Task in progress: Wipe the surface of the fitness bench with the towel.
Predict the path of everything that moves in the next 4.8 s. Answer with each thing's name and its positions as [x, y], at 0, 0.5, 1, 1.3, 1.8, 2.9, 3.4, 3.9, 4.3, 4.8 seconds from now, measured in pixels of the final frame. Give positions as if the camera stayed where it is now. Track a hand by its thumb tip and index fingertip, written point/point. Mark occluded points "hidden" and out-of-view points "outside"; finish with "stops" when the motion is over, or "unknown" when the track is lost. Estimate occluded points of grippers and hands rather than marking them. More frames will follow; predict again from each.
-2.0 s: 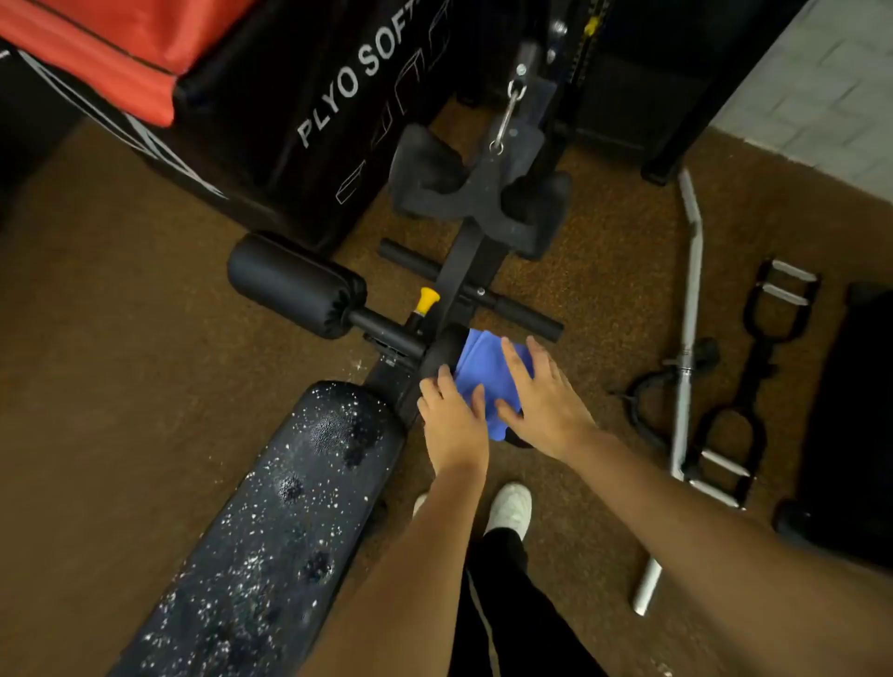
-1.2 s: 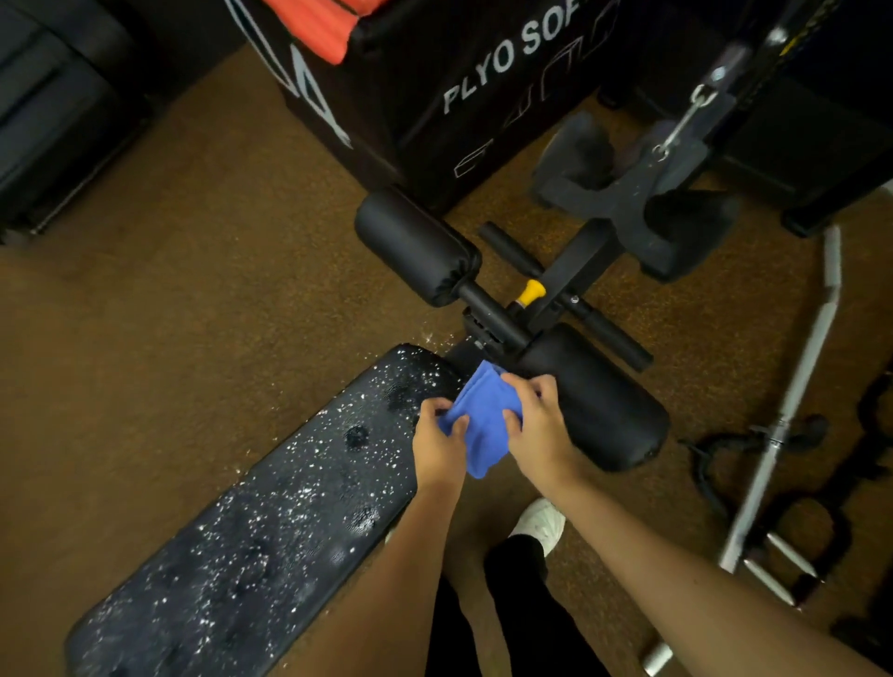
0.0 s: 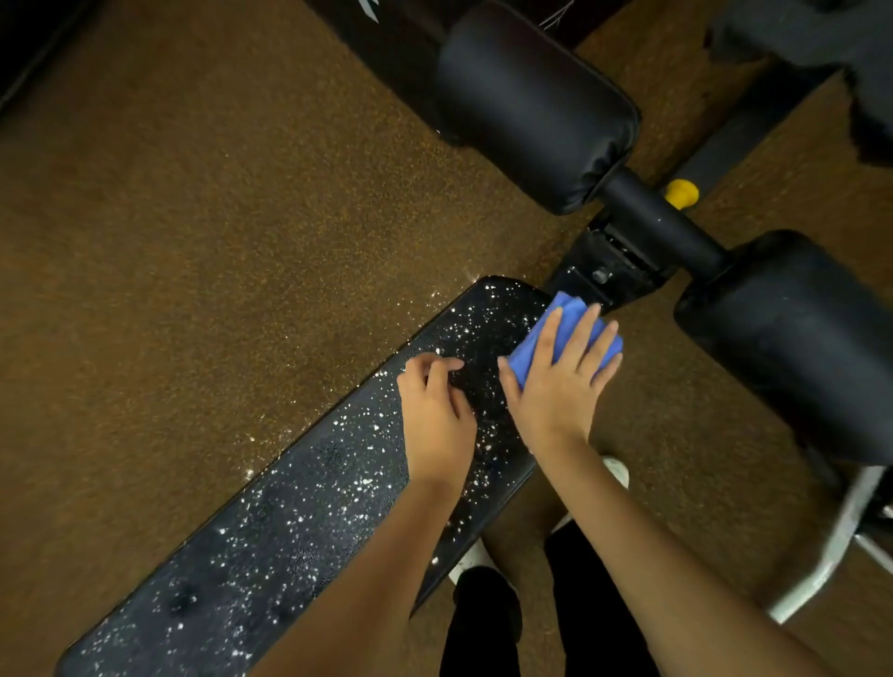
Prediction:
blue folded towel: [562, 343] [542, 309] [515, 289] [536, 304] [529, 300] [562, 333] [560, 327] [522, 302] [514, 300] [515, 313]
left hand: [444, 388]/[458, 361] [450, 378]/[431, 338] [451, 388]/[432, 347] [449, 389]/[430, 346] [448, 388]/[430, 345] [448, 386]/[429, 345] [448, 389]/[428, 350] [449, 391]/[429, 351] stops
right hand: [504, 356]/[559, 314] [490, 329]/[530, 283] [477, 313]/[506, 268] [508, 324]/[543, 278] [505, 324]/[529, 282] [533, 362]/[566, 324] [532, 362]/[562, 307] [479, 340]/[491, 282] [468, 334]/[486, 277] [470, 346]/[485, 288]

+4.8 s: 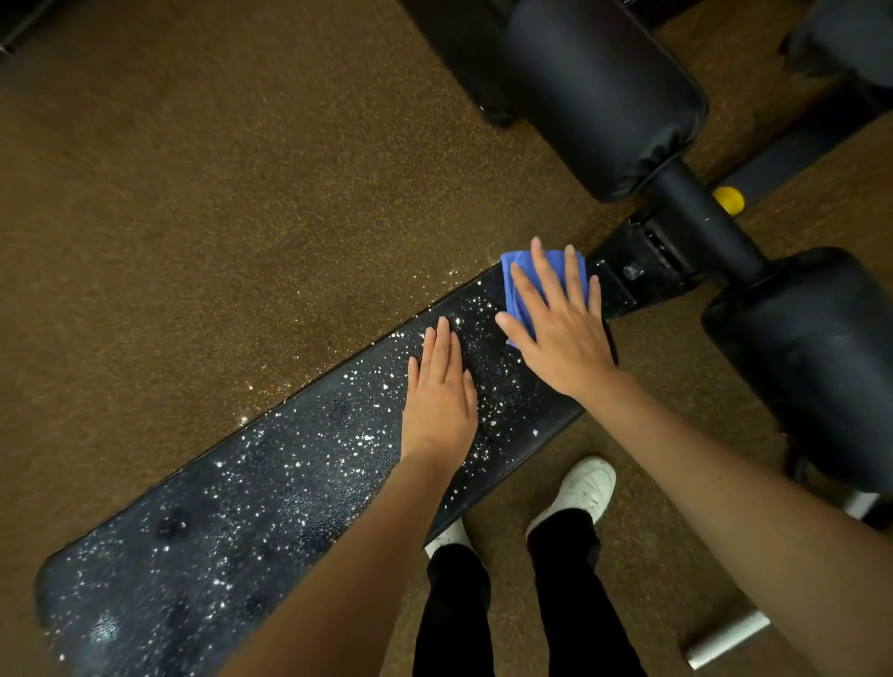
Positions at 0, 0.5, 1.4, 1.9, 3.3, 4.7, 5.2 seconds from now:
blue folded towel: [543, 293] [558, 314] [522, 275] [525, 342] [565, 415] [515, 281] [514, 329]
left hand: [464, 367]/[447, 325] [463, 379]/[445, 335] [439, 388]/[417, 347] [456, 387]/[435, 340] [474, 395]/[453, 348] [448, 391]/[422, 349] [450, 394]/[423, 353]
right hand: [493, 319]/[515, 265] [536, 355]/[537, 289] [493, 302]/[500, 243] [520, 387]/[501, 329] [530, 449]/[543, 386] [489, 316]/[486, 258] [505, 372]/[488, 314]

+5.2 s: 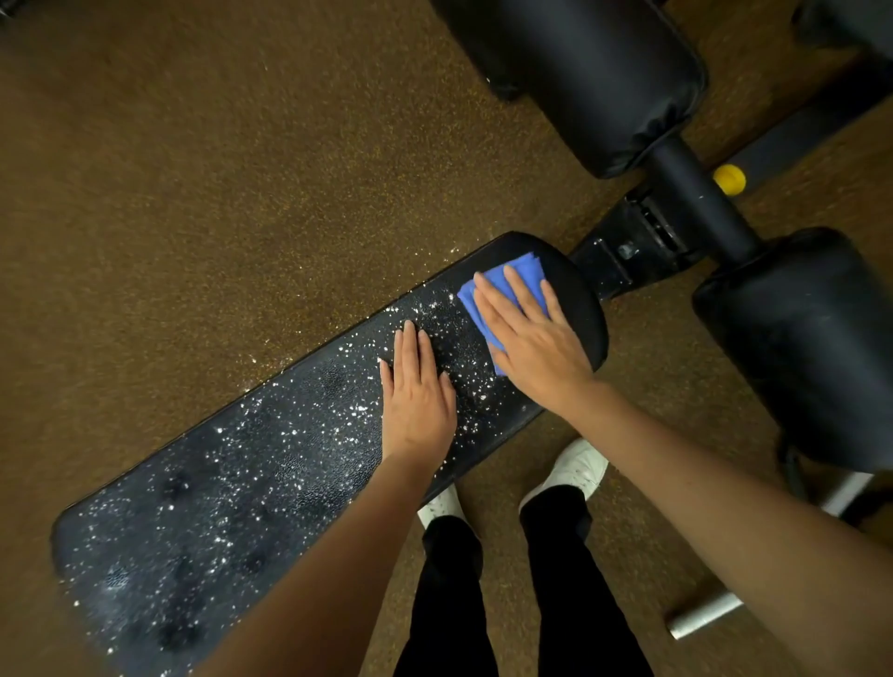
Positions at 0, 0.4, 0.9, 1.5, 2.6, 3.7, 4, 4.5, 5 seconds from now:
blue folded towel: [507, 306] [539, 329] [510, 315] [494, 314] [424, 291] [463, 334] [448, 301] [489, 363] [505, 385]
left hand: [441, 368]/[416, 327] [441, 370]/[416, 330] [431, 367]/[410, 326] [528, 317]/[488, 288] [475, 286]/[425, 259] [488, 353]/[477, 313] [476, 311]/[461, 276] [518, 380]/[503, 338] [537, 401]/[513, 361]
right hand: [496, 348]/[481, 290] [516, 372]/[515, 309] [479, 356]/[487, 294] [559, 357]/[550, 305] [540, 364]/[545, 306] [535, 365]/[540, 309] [533, 364]/[541, 311] [537, 359]/[542, 307] [540, 353]/[545, 303]

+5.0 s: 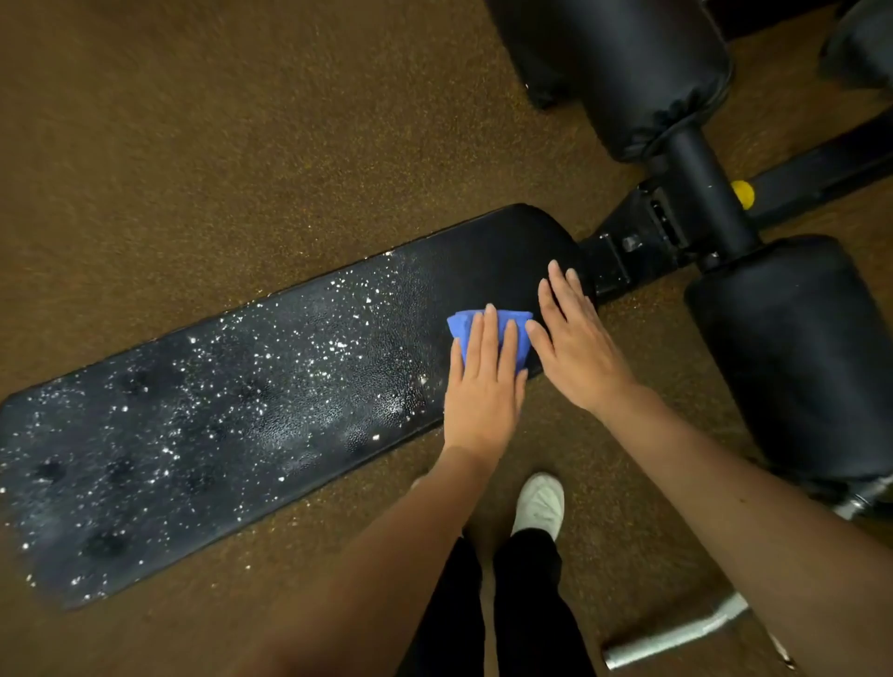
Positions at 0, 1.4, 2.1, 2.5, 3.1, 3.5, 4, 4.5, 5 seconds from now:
blue folded towel: [488, 349] [454, 283] [416, 260] [406, 262] [422, 263] [367, 270] [376, 266] [423, 284] [446, 318]
left hand: [517, 369]/[501, 327] [474, 291]/[454, 250] [439, 269]/[425, 226] [430, 269]/[409, 237] [441, 277]/[428, 243] [381, 274]/[368, 255] [397, 270]/[379, 249] [436, 299]/[430, 264] [453, 338]/[459, 300]
right hand: [529, 321]/[543, 275] [524, 345]/[525, 295] [510, 339]/[521, 291] stops

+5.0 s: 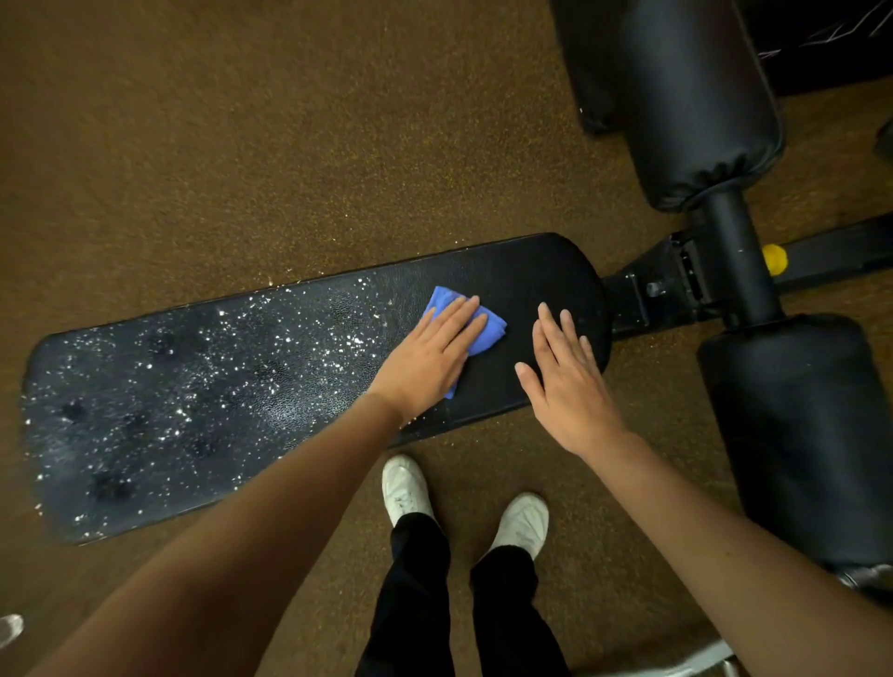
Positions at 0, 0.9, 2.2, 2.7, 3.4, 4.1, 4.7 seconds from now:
blue folded towel: [460, 332] [472, 378] [467, 344] [465, 336] [404, 312] [413, 281] [397, 291]
left hand: [464, 353]/[476, 316] [484, 407]/[489, 361] [482, 359]/[482, 326] [343, 344]/[334, 310] [295, 336]/[294, 300] [301, 339]/[307, 306] [298, 339]/[306, 305]
right hand: [518, 362]/[536, 316] [514, 381]/[525, 333] [515, 395]/[531, 339] [402, 355]/[440, 300] [374, 323]/[381, 279] [389, 286]/[396, 242] [394, 309]/[374, 268]

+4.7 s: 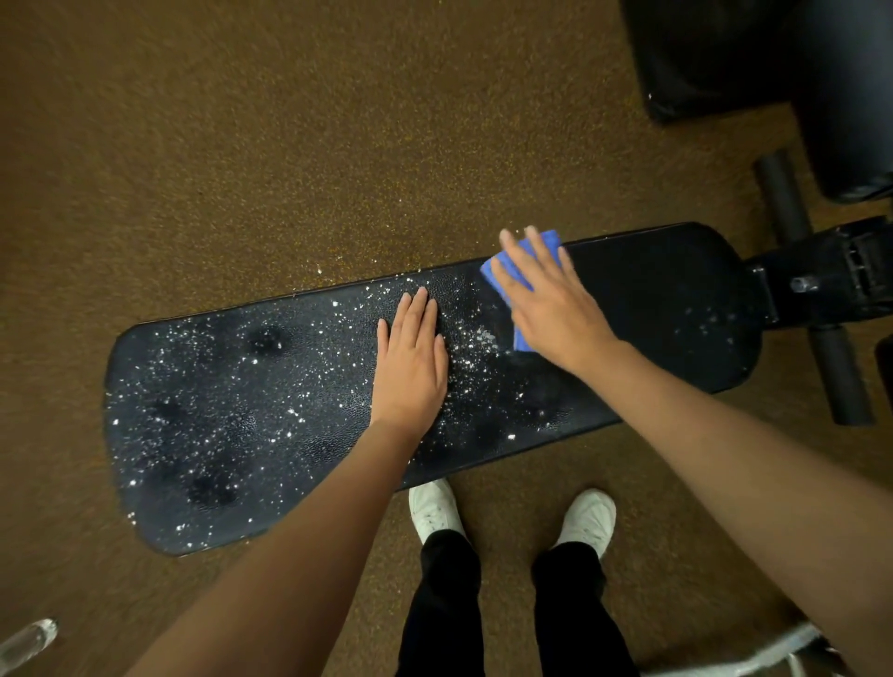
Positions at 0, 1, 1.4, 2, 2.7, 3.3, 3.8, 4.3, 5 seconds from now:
blue folded towel: [527, 282] [532, 323] [543, 351] [573, 391] [577, 407] [565, 343] [522, 302] [491, 292] [513, 328]
left hand: [440, 334]/[431, 297] [449, 351]/[438, 315] [442, 360]/[431, 321] [433, 356]/[427, 319] [434, 360]/[427, 322] [435, 360]/[428, 322] [421, 358]/[412, 321] [421, 358]/[405, 325] [421, 358]/[404, 323]
right hand: [522, 302]/[503, 258] [517, 348]/[500, 309] [530, 375]/[510, 335] [570, 415]/[546, 371] [546, 419]/[554, 369] [536, 350]/[546, 304] [497, 317]/[496, 272] [485, 311]/[460, 263] [506, 359]/[484, 318]

